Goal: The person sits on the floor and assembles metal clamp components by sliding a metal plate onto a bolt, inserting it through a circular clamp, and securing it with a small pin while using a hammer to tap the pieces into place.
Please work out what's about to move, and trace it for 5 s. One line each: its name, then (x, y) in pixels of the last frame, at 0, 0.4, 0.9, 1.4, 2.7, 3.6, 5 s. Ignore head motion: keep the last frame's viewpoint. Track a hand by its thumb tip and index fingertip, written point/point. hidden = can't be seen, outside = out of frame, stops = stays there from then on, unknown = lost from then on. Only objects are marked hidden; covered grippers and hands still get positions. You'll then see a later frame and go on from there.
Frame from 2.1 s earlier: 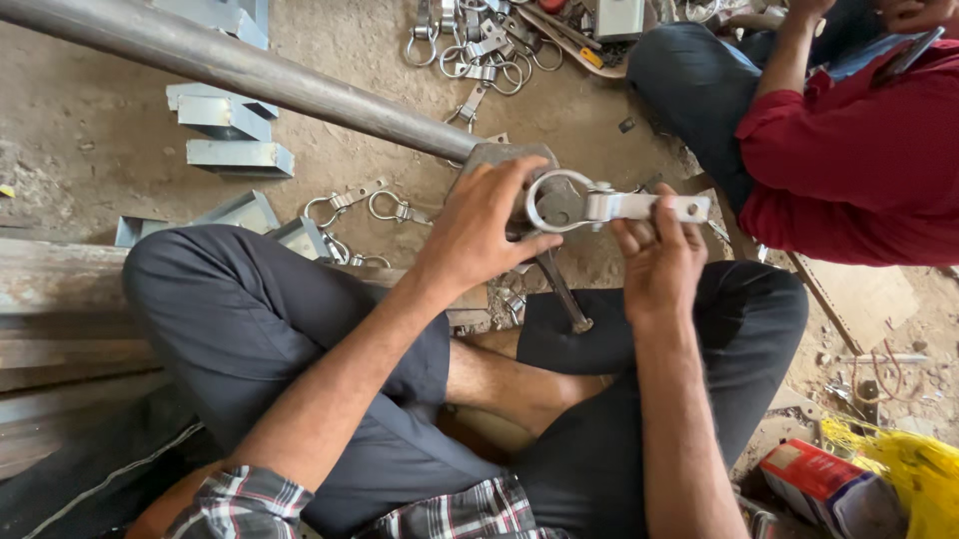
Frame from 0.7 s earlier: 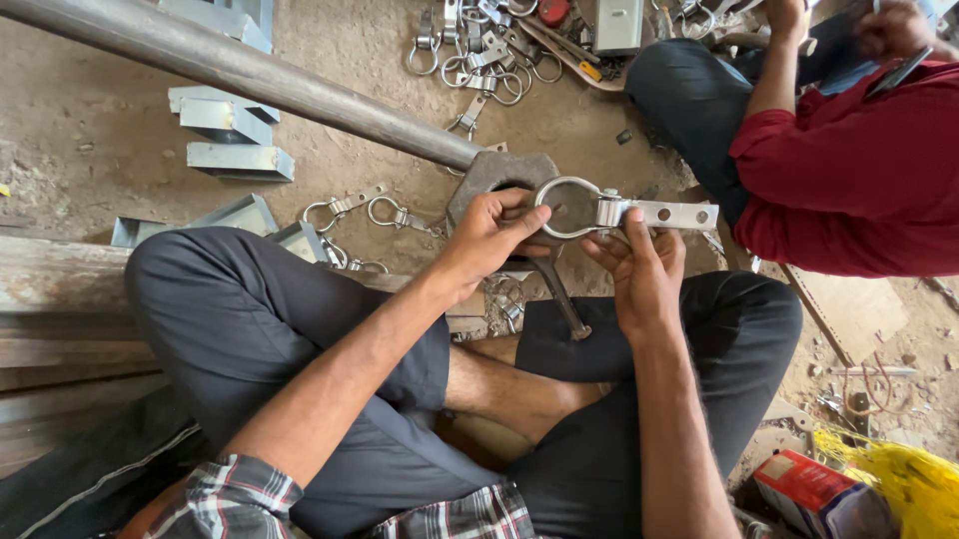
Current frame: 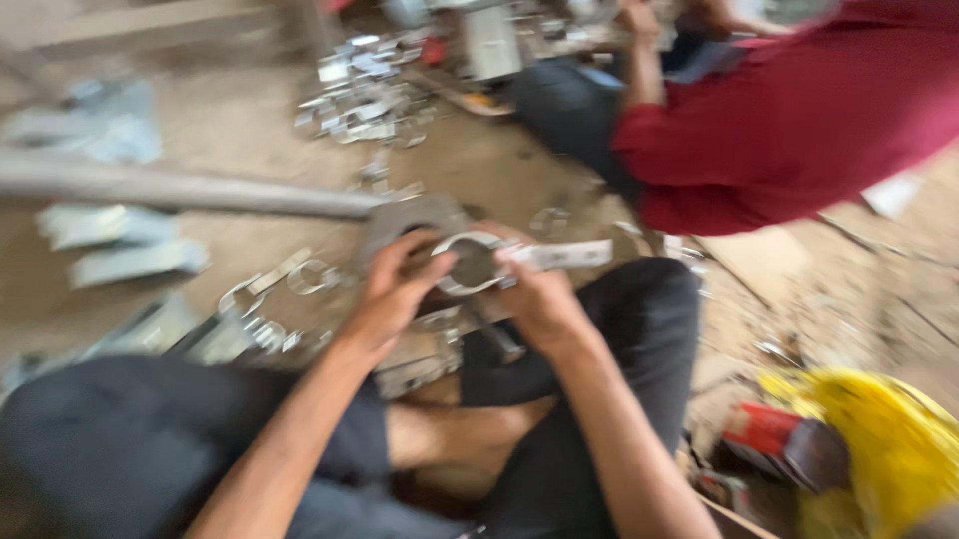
silver ring clamp with flat two-hole strap: (517, 259) (484, 266) (480, 270) (500, 269) (507, 270) (511, 278) (523, 265)
dark round metal disc: (468, 264) (428, 269) (424, 269) (457, 270) (450, 266) (454, 285) (453, 276)
left hand: (446, 258)/(447, 245) (412, 264)/(418, 248) (413, 265)/(419, 247) (442, 274)/(443, 256) (432, 259)/(448, 243) (433, 270)/(454, 262) (402, 243)/(450, 258)
right hand: (505, 254)/(480, 230) (470, 267)/(456, 248) (462, 269)/(460, 244) (483, 252)/(492, 218) (501, 254)/(479, 244) (501, 261)/(491, 232) (516, 246)/(496, 238)

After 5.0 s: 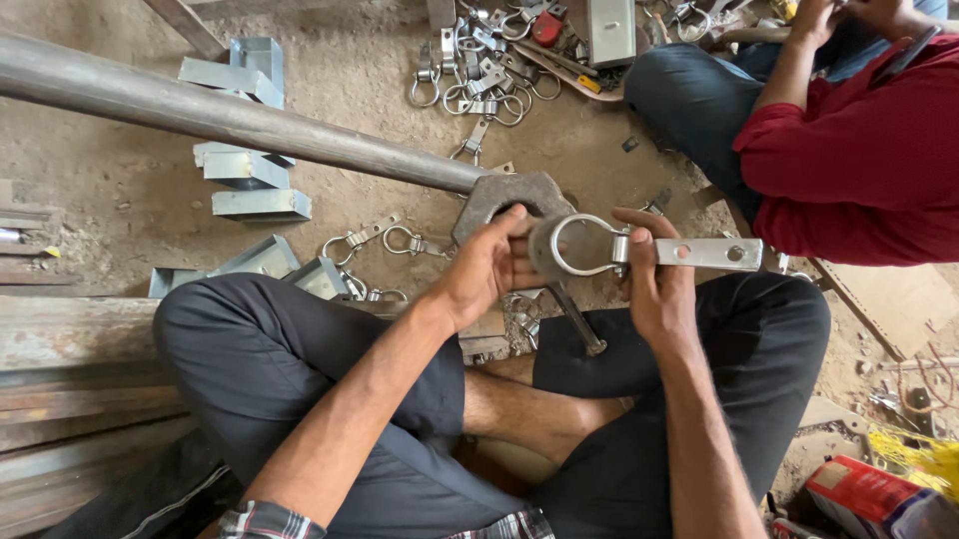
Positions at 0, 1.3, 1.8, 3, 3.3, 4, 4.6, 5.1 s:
silver ring clamp with flat two-hole strap: (638, 250) (635, 256) (643, 262) (635, 251) (616, 267) (570, 239) (548, 255) (556, 246)
dark round metal disc: (560, 249) (563, 257) (560, 256) (586, 242) (563, 258) (522, 242) (510, 238) (515, 232)
left hand: (516, 208)/(560, 230) (500, 201)/(563, 240) (494, 197)/(561, 236) (572, 288)/(598, 239) (560, 262)/(577, 239) (513, 210)/(531, 227) (508, 210)/(512, 231) (477, 188)/(506, 198)
right hand: (635, 228)/(613, 217) (627, 241)/(610, 245) (636, 243)/(618, 248) (643, 230)/(626, 235) (641, 233)/(612, 270) (579, 249)/(589, 234) (549, 271)/(579, 257) (559, 268)/(592, 271)

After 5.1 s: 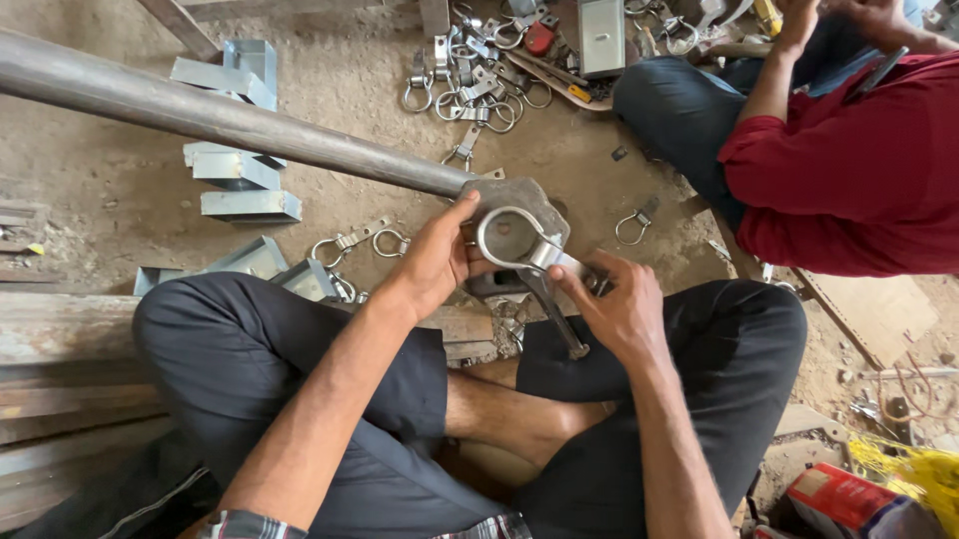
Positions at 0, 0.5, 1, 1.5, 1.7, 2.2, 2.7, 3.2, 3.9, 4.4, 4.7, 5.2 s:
silver ring clamp with flat two-hole strap: (545, 253) (570, 248) (554, 252) (548, 256) (546, 255) (542, 260) (538, 259) (544, 258) (561, 250) (562, 240) (529, 201) (526, 197)
dark round metal disc: (505, 238) (510, 232) (512, 234) (510, 234) (508, 235) (505, 235) (504, 234) (513, 236) (506, 232) (504, 229) (469, 203) (466, 200)
left hand: (469, 193)/(498, 204) (462, 185)/(521, 217) (462, 185)/(520, 218) (473, 196)/(510, 207) (479, 200)/(512, 216) (474, 199)/(509, 218) (491, 206)/(504, 240) (502, 216)/(506, 235) (485, 209)/(513, 225) (482, 208)/(508, 221) (443, 189)/(473, 190) (440, 187)/(470, 190)
right hand: (548, 275)/(580, 279) (577, 265)/(598, 274) (559, 268)/(583, 271) (556, 272)/(577, 277) (555, 273)/(574, 278) (546, 277)/(572, 281) (543, 276)/(572, 286) (546, 275)/(577, 284) (632, 246)/(626, 231) (701, 235)/(649, 207) (642, 264)/(686, 189) (653, 264)/(679, 192)

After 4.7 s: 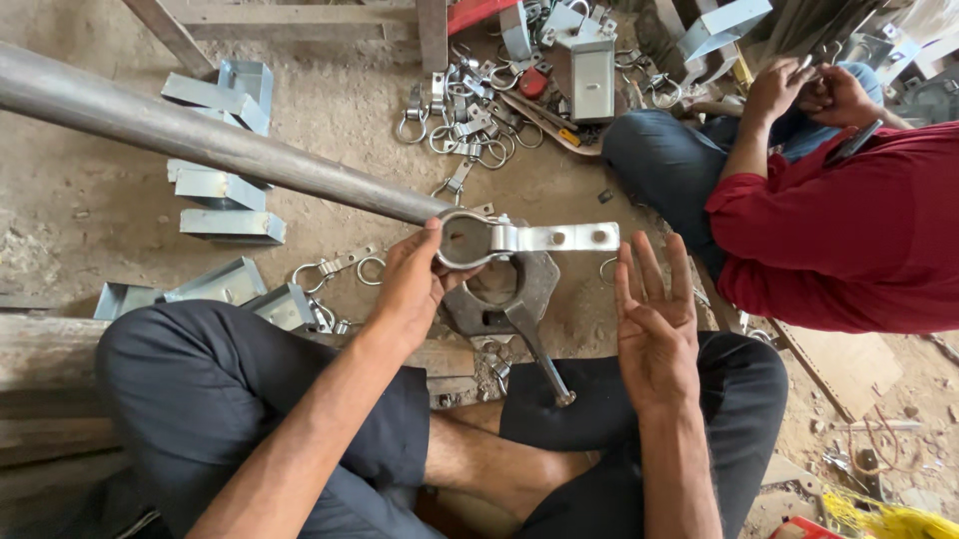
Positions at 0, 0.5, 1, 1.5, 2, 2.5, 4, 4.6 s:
silver ring clamp with flat two-hole strap: (520, 238) (517, 234) (549, 281) (564, 245) (509, 283) (472, 252) (507, 258) (505, 257)
dark round metal disc: (460, 238) (457, 235) (494, 267) (467, 247) (427, 232) (533, 280) (552, 253) (545, 249)
left hand: (434, 223)/(464, 225) (432, 222)/(461, 225) (476, 247)/(492, 266) (454, 227)/(471, 231) (406, 214)/(422, 208) (523, 277)/(523, 263) (496, 244)/(488, 202) (499, 244)/(487, 200)
right hand: (630, 307)/(673, 235) (641, 307)/(666, 237) (613, 279)/(593, 272) (618, 281)/(607, 259) (554, 295)/(569, 256) (547, 285)/(550, 269) (540, 251)/(551, 257) (532, 248)/(542, 252)

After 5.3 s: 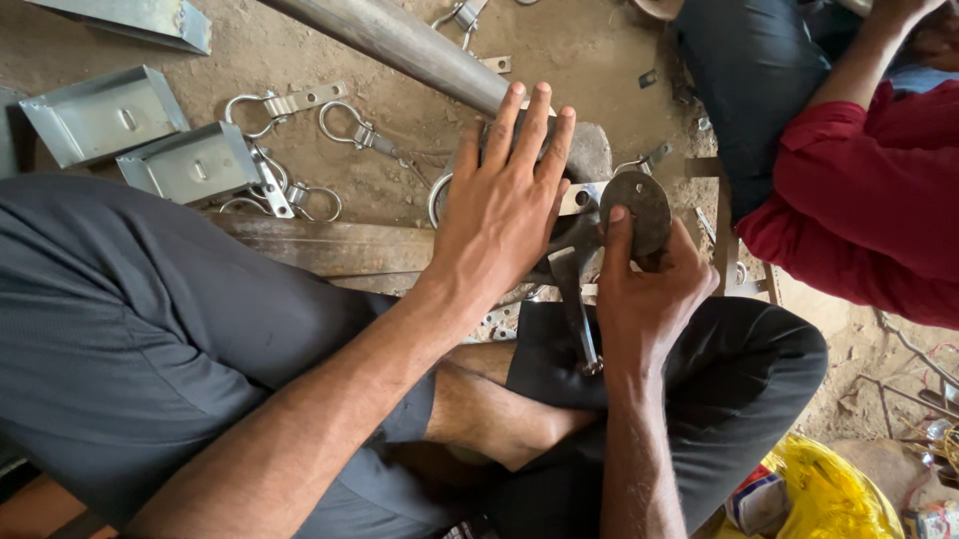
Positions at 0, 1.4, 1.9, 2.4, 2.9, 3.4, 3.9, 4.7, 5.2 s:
silver ring clamp with flat two-hole strap: (569, 199) (571, 192) (573, 193) (574, 195) (569, 195) (570, 187) (543, 190) (550, 192) (542, 191)
dark round metal disc: (635, 214) (635, 198) (637, 200) (635, 198) (632, 189) (709, 183) (731, 225) (670, 220) (641, 201)
left hand: (560, 178)/(563, 108) (560, 176)/(563, 100) (550, 175)/(563, 98) (535, 174)/(565, 100) (568, 183)/(560, 101) (568, 181)/(559, 100) (553, 197)/(518, 174) (562, 219)/(558, 176) (571, 209)/(563, 181)
right hand: (617, 207)/(628, 216) (613, 195)/(625, 205) (615, 196)/(637, 198) (613, 194)/(626, 197) (608, 183)/(624, 189) (686, 172)/(701, 171) (724, 214)/(721, 209) (657, 217)/(659, 225) (625, 200)/(635, 213)

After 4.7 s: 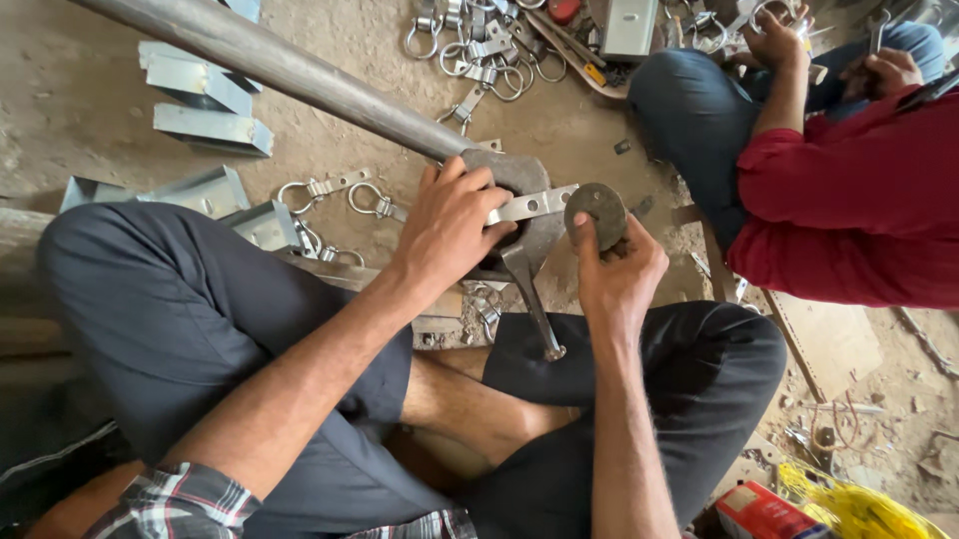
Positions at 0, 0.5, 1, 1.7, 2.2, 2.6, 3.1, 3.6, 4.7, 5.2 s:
silver ring clamp with flat two-hole strap: (502, 211) (493, 209) (497, 206) (508, 204) (508, 205) (501, 212) (521, 208) stops
dark round metal disc: (595, 217) (571, 207) (564, 200) (556, 194) (547, 178) (619, 209) (605, 217) (580, 207) (608, 209) (586, 208)
left hand: (515, 230)/(507, 198) (517, 220)/(508, 200) (510, 219)/(504, 194) (493, 205)/(494, 215) (488, 205)/(488, 215) (509, 232)/(500, 206) (511, 217)/(501, 217) (499, 208)/(496, 206) (491, 227)/(499, 210) (497, 223)/(502, 202)
right hand: (581, 214)/(591, 224) (556, 207)/(570, 218) (549, 201)/(562, 212) (541, 195)/(555, 204) (531, 174)/(547, 181) (607, 200)/(608, 206) (595, 215)/(596, 221) (568, 209)/(586, 218) (596, 206)/(594, 207) (570, 211)/(577, 205)

